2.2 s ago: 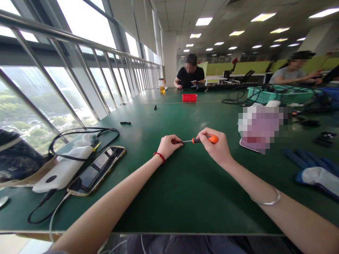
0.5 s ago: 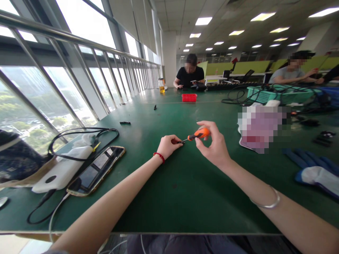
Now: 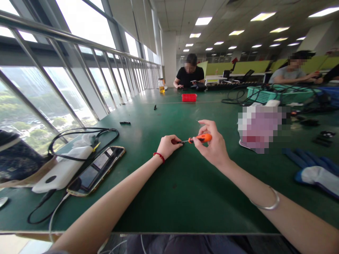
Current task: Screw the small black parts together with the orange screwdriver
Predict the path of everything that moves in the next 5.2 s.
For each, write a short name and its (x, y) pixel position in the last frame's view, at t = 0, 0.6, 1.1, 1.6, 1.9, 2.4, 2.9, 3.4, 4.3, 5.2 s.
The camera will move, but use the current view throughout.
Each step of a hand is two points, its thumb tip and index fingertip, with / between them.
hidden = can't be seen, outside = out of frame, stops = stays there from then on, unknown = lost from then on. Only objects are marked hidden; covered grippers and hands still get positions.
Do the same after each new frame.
orange and black screwdriver: (198, 139) (198, 141) (196, 136) (198, 139) (196, 141) (196, 142) (197, 146) (196, 145) (195, 138) (191, 149)
right hand: (194, 139)/(197, 126) (193, 139)/(195, 132) (193, 140)/(196, 128) (194, 141)/(199, 124) (194, 142)/(196, 131) (192, 143)/(193, 130) (190, 142)/(192, 134) (189, 144)/(189, 138) (193, 142)/(194, 128) (182, 148)/(191, 116)

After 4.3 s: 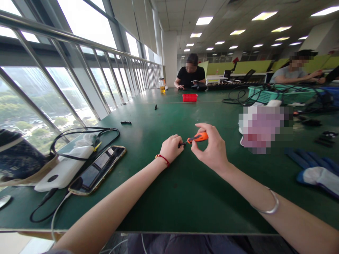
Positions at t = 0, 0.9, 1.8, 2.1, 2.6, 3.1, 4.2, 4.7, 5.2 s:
orange and black screwdriver: (197, 138) (192, 148) (197, 134) (200, 141) (196, 135) (193, 138) stops
left hand: (181, 145)/(181, 147) (180, 145)/(181, 147) (181, 146)/(181, 147) (181, 145)/(181, 147) (184, 143)/(184, 143) (189, 146)/(188, 146) (187, 145)/(188, 146) (186, 146)/(189, 146) (185, 147)/(189, 147)
right hand: (194, 142)/(195, 128) (183, 147)/(193, 115) (196, 139)/(200, 125) (195, 137)/(196, 140) (195, 142)/(193, 140) (192, 145)/(191, 144) (192, 146)/(191, 145) stops

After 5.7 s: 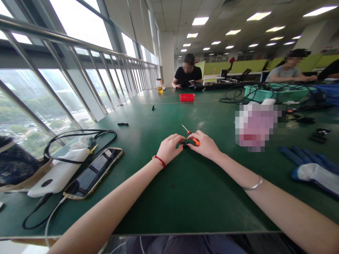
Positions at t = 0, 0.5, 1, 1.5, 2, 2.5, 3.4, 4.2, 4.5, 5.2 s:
small black plastic assembly: (185, 145) (185, 144) (185, 145) (185, 144) (186, 146) (185, 146) (125, 136) stops
left hand: (181, 145)/(185, 142) (183, 145)/(185, 143) (184, 147)/(182, 145) (184, 146)/(185, 143) (185, 148)/(184, 148) (185, 149)/(185, 149) (125, 133)/(120, 134) (126, 135)/(121, 137) (127, 135)/(121, 136) (127, 135)/(125, 137)
right hand: (189, 145)/(188, 141) (189, 143)/(188, 142) (192, 141)/(190, 141) (190, 145)/(189, 144) (192, 143)/(190, 143) (196, 138)/(194, 140) (197, 141)/(195, 143) stops

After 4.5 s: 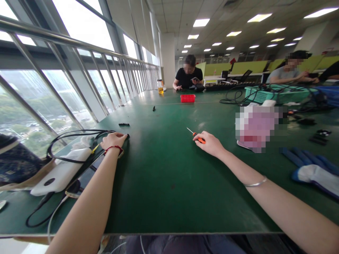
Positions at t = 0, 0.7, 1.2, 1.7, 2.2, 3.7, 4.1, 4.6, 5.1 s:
orange and black screwdriver: (196, 135) (196, 135) (200, 129) (200, 132) (204, 135) (204, 135) (203, 133) (203, 133) (203, 137)
small black plastic assembly: (127, 136) (128, 137) (147, 134) (156, 135) (181, 145) stops
left hand: (128, 135)/(122, 136) (128, 135)/(126, 137) (147, 137)/(147, 136) (158, 137)/(158, 136) (181, 148)/(185, 147) (181, 148)/(183, 146) stops
right hand: (197, 142)/(194, 142) (198, 142)/(194, 138) (201, 131)/(200, 129) (201, 128)/(202, 132) (202, 128)/(205, 133) (203, 127)/(206, 133) (205, 131)/(206, 126) (203, 129)/(205, 122) (200, 129)/(203, 126)

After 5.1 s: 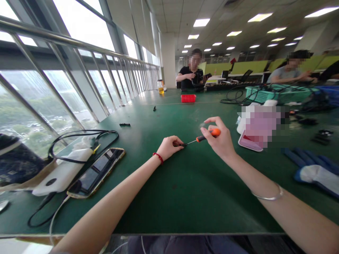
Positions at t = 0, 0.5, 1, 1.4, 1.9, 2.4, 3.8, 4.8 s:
right hand: (201, 130)/(204, 127) (199, 132)/(201, 133) (199, 134)/(199, 132) (198, 133)/(199, 132) (199, 135)/(199, 130) (199, 134)/(201, 125) (201, 132)/(203, 140) (197, 134)/(200, 141)

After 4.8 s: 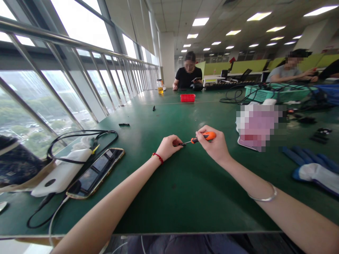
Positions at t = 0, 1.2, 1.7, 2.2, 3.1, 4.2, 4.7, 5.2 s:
right hand: (197, 134)/(200, 140) (194, 136)/(197, 132) (195, 138)/(197, 129) (195, 139)/(199, 125) (193, 138)/(199, 125) (194, 138)/(198, 124) (195, 136)/(200, 124) (195, 133)/(199, 128)

